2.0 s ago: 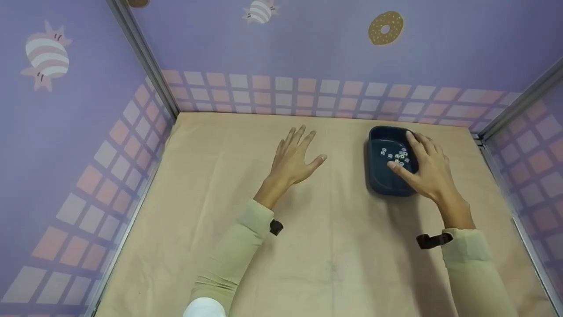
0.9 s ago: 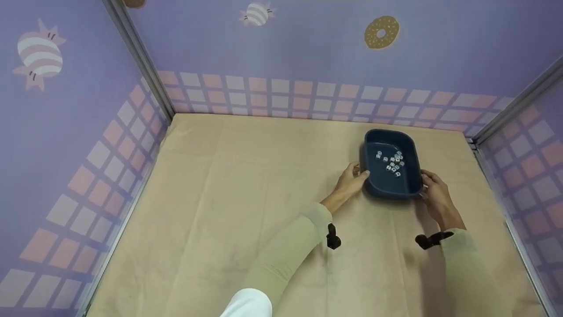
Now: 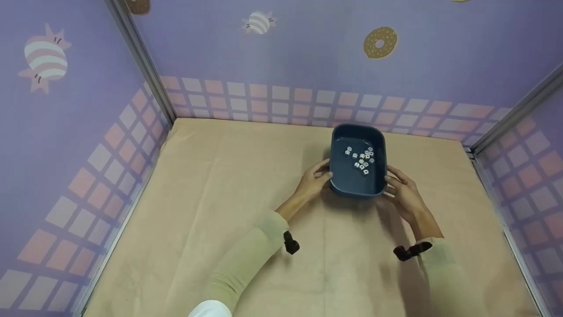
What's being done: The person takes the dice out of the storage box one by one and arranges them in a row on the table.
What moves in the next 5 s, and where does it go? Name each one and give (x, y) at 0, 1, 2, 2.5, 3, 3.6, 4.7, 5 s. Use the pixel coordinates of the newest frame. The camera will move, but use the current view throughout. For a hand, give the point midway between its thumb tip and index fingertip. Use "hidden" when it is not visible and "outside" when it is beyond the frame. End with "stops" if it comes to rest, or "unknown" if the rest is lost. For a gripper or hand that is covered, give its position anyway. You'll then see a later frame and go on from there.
dark blue storage box: (358, 161) (284, 170) (278, 176) (279, 177) (279, 176) (283, 174) (288, 172) (288, 172)
left hand: (328, 162) (253, 172) (248, 178) (248, 178) (249, 179) (255, 176) (260, 166) (260, 166)
right hand: (381, 167) (307, 175) (300, 181) (301, 182) (301, 182) (306, 179) (293, 176) (295, 181)

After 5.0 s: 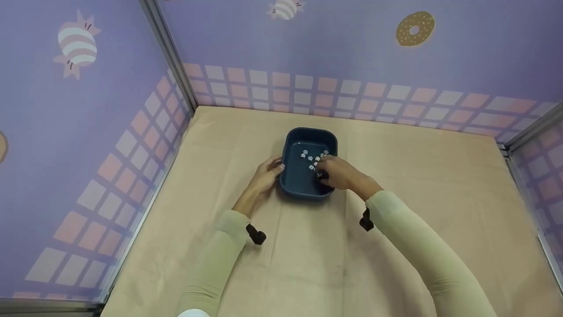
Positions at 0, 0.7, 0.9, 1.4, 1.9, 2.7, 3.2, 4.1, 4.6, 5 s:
small white die: hidden hidden hidden hidden (343, 171) (349, 194) stops
right hand: (315, 173) (316, 172) (318, 172) (315, 168) (338, 168) (345, 191) (346, 191) (342, 174) (318, 162) (306, 160)

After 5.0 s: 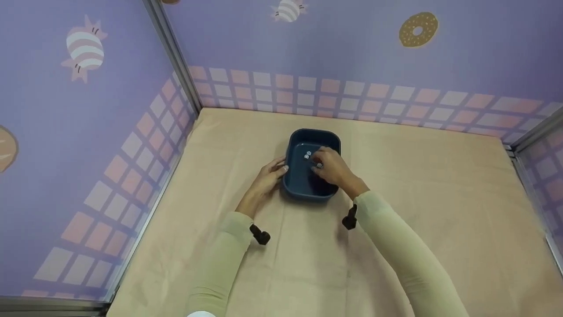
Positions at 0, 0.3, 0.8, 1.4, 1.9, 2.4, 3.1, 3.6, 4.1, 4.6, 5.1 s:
small white die: hidden hidden hidden hidden hidden (355, 175) (358, 196) stops
right hand: (309, 161) (309, 161) (311, 164) (312, 166) (312, 160) (350, 172) (355, 193) stops

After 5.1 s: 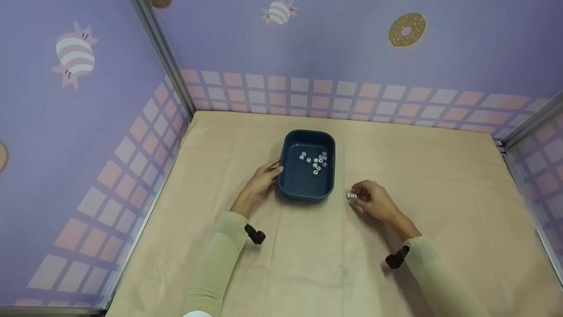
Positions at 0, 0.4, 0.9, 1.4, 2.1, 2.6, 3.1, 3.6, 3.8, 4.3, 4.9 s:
small white die: (316, 173) (316, 173) hidden hidden hidden hidden hidden (343, 170) (358, 184) (356, 197) (355, 197)
right hand: (348, 191) (337, 168) (312, 163) (311, 167) (311, 169) (312, 170) (311, 167) (341, 168) (354, 181) (354, 193) (350, 194)

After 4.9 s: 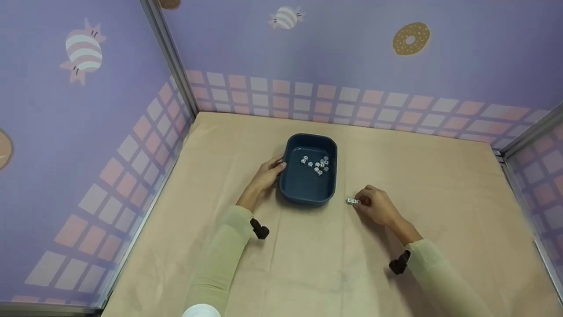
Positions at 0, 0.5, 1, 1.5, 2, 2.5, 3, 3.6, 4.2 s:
small white die: (317, 169) (317, 169) hidden hidden hidden hidden hidden (319, 169) (362, 193)
right hand: (351, 199) (341, 174) (315, 163) (311, 166) (312, 168) (312, 168) (312, 170) (317, 165) (357, 189)

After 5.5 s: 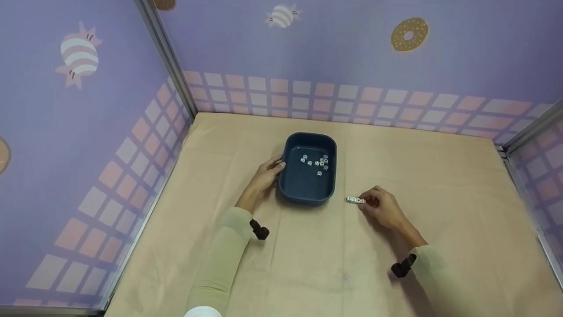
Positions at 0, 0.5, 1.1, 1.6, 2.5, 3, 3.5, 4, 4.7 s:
small white die: (319, 173) (319, 173) (319, 173) (319, 173) hidden hidden hidden hidden (356, 184)
right hand: (356, 199) (355, 198) (355, 199) (357, 196) (314, 166) (315, 169) (315, 171) (314, 169) (352, 181)

